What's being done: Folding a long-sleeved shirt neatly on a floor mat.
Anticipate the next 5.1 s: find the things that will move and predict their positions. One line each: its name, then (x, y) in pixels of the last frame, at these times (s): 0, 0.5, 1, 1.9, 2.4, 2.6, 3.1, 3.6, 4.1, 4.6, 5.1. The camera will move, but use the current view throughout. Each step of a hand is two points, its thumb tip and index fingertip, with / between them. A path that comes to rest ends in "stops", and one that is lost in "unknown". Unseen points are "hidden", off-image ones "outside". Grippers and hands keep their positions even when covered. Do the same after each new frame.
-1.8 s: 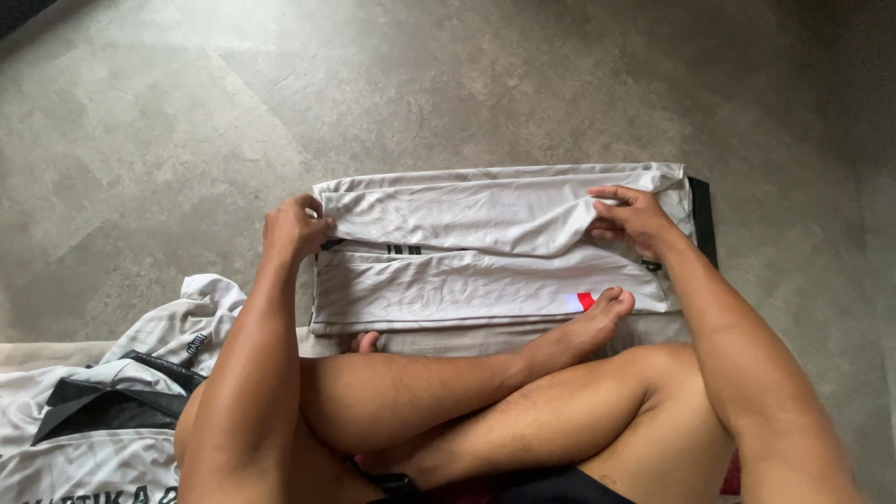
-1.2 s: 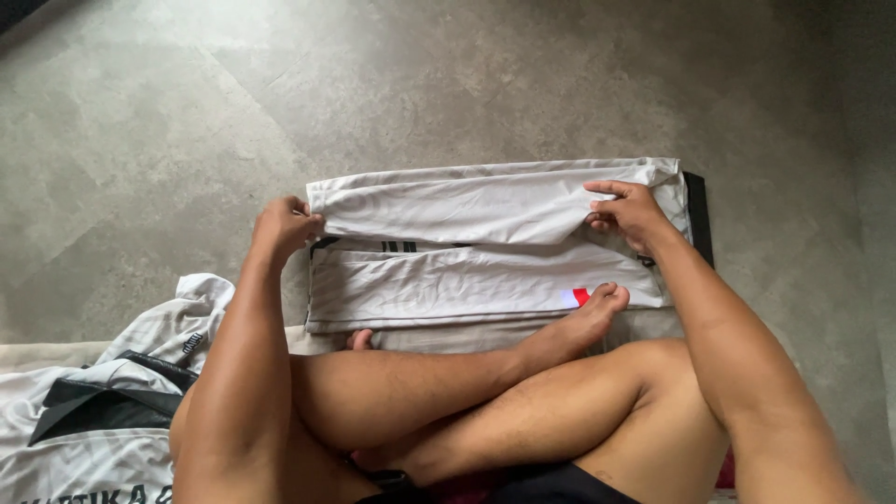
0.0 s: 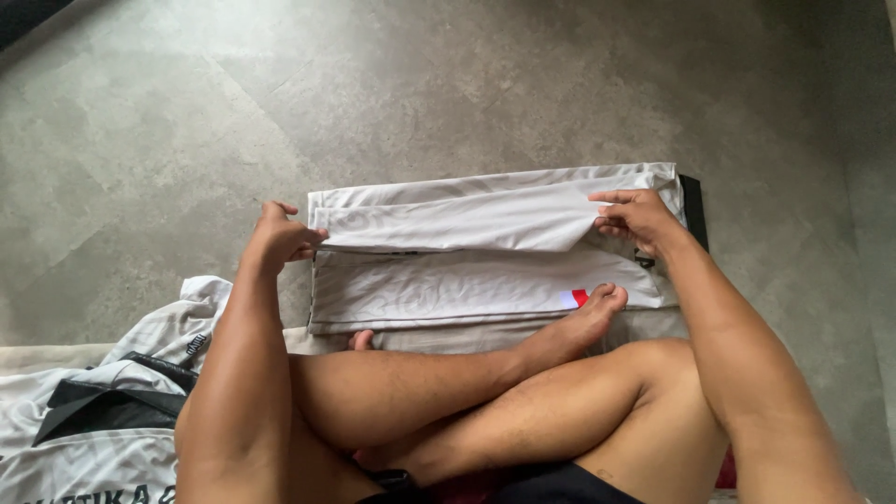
left hand: (323, 234)/(292, 218) (322, 227)/(291, 209) (324, 228)/(319, 212) (324, 227)/(317, 207) (327, 223)/(319, 214) (327, 220)/(321, 213) (325, 216)/(317, 210) (325, 219)/(311, 210) (404, 236)/(374, 191) stops
right hand: (603, 210)/(598, 196) (608, 206)/(606, 196) (654, 179)/(664, 168) (650, 190)/(662, 169) (651, 192)/(656, 185) (650, 190)/(655, 185) (660, 190)/(661, 180) (635, 197)/(630, 181) (597, 208)/(603, 193) (609, 200)/(649, 169) (536, 237)/(560, 181)

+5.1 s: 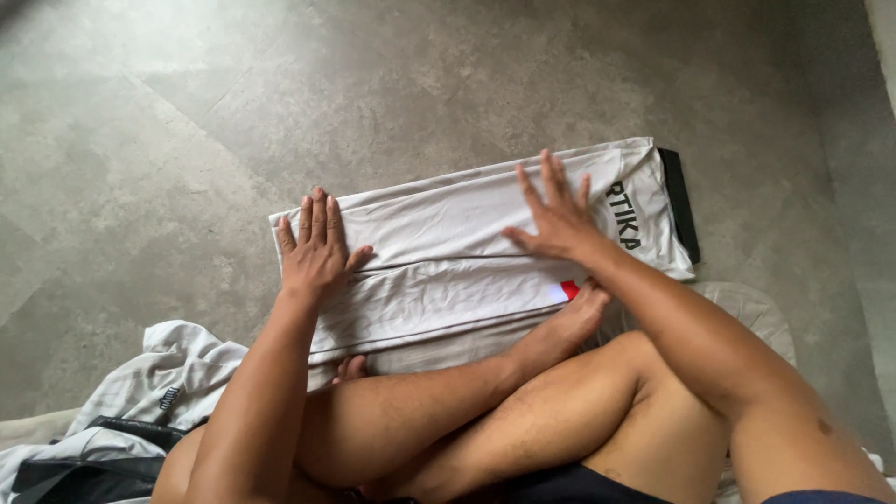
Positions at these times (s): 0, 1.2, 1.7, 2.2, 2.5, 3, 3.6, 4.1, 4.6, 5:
white long-sleeved shirt with black collar: (484, 252) (483, 245) (489, 246) (526, 228) (547, 218) (541, 222) (528, 226) (521, 233) (525, 225) (531, 223)
left hand: (371, 248)/(330, 201) (371, 241)/(328, 200) (374, 241)/(332, 200) (358, 243)/(314, 191) (326, 240)/(325, 193) (346, 242)/(365, 224) (346, 243)/(353, 240) (351, 242)/(338, 234) (366, 225)/(346, 193) (363, 213)/(358, 188)
right hand: (504, 230)/(521, 169) (572, 185)/(586, 152) (530, 192)/(563, 162) (543, 199)/(570, 160) (562, 191)/(587, 151) (425, 314)/(439, 302) (392, 335)/(403, 318) (384, 338)/(381, 327) (426, 316)/(426, 298) (430, 308)/(435, 294)

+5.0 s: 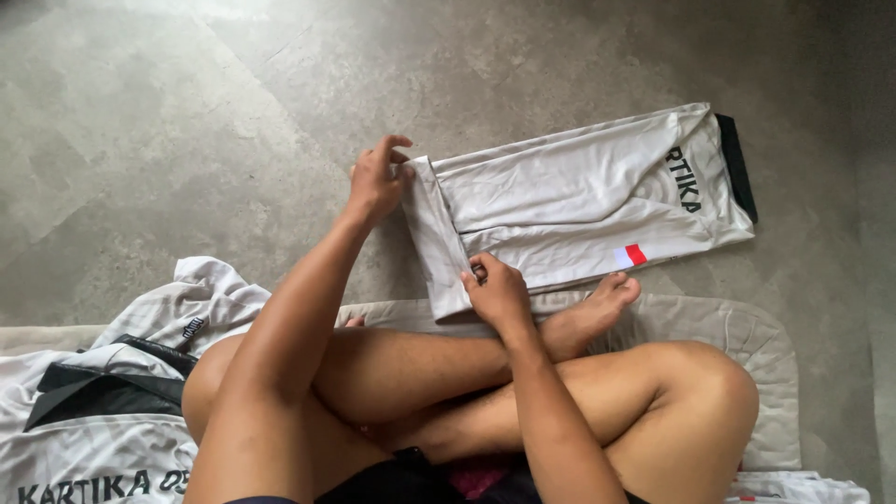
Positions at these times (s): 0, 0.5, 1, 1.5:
left hand: (409, 174)/(409, 148) (416, 182)/(409, 166) (427, 193)/(429, 163) (410, 186)/(408, 173)

